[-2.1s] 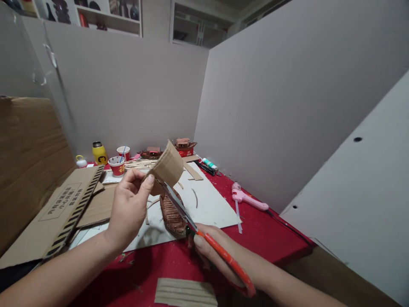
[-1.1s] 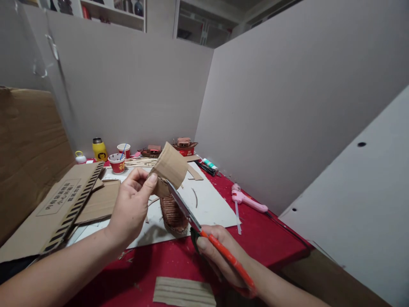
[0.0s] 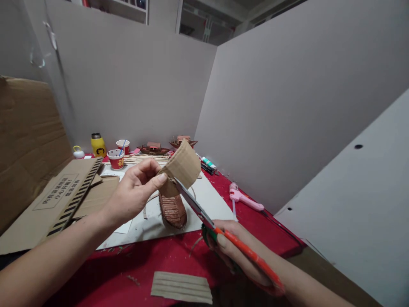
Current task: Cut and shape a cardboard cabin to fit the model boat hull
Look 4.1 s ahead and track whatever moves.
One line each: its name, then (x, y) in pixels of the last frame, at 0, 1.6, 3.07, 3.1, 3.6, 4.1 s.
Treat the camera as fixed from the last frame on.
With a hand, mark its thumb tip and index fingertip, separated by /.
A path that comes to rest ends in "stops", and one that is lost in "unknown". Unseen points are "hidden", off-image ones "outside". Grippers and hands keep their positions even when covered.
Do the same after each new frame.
orange and green scissors: (210, 224) hidden hidden hidden hidden (211, 165)
curved cardboard cabin piece: (181, 169) (175, 180) (164, 168) (164, 167) (161, 164) (199, 138)
left hand: (171, 175)/(161, 181) (169, 178)/(168, 177) (156, 167)/(156, 165) (155, 166)/(155, 165) (153, 165)/(151, 170) (166, 177)/(165, 178)

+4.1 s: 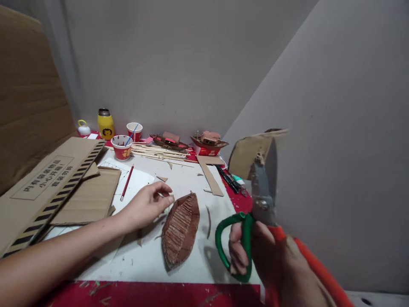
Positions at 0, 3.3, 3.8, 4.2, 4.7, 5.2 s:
orange and green scissors: (264, 213) hidden hidden hidden (198, 230) (197, 229)
curved cardboard cabin piece: (252, 155) (184, 190) (178, 183) (169, 170) (174, 172) (179, 180)
left hand: (176, 197)/(175, 195) (172, 187)/(168, 189) (169, 180)/(167, 180) (165, 177)/(157, 177) (170, 179)/(163, 178) (175, 188)/(164, 186)

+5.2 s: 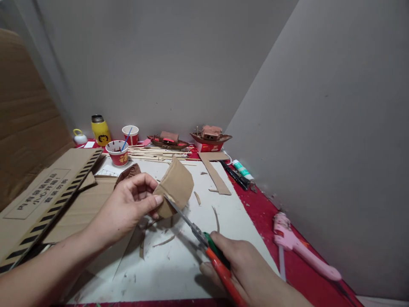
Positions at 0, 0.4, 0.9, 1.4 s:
right hand: (200, 261)/(215, 267) (198, 260)/(225, 265) (205, 257)/(224, 256) (206, 256)/(223, 260)

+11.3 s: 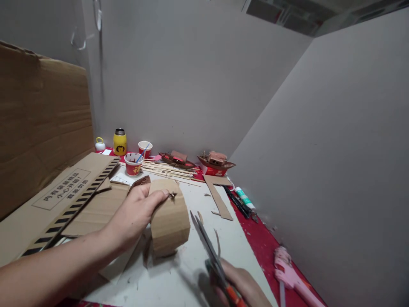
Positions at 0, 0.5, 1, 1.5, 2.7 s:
orange and green scissors: (219, 270) (210, 243) (209, 240) (209, 248) (222, 250)
curved cardboard cabin piece: (169, 217) (169, 224) (170, 225) (159, 238) hidden
left hand: (172, 191)/(174, 199) (171, 194)/(178, 205) (172, 196)/(178, 209) (174, 202)/(169, 213) unknown
right hand: (211, 298)/(214, 289) (209, 260)/(220, 262) (205, 257)/(216, 250) (207, 263)/(223, 262) (211, 264)/(229, 278)

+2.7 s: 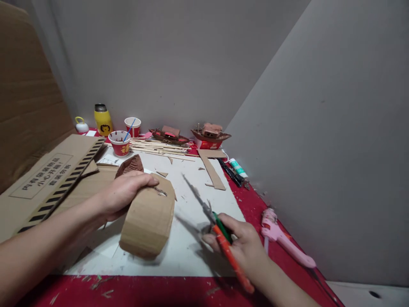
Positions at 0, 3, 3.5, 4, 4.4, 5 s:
orange and green scissors: (212, 219) hidden (209, 235) (204, 230) (200, 227) (196, 246)
curved cardboard cabin piece: hidden (168, 191) (170, 194) (160, 178) (164, 185) (143, 198)

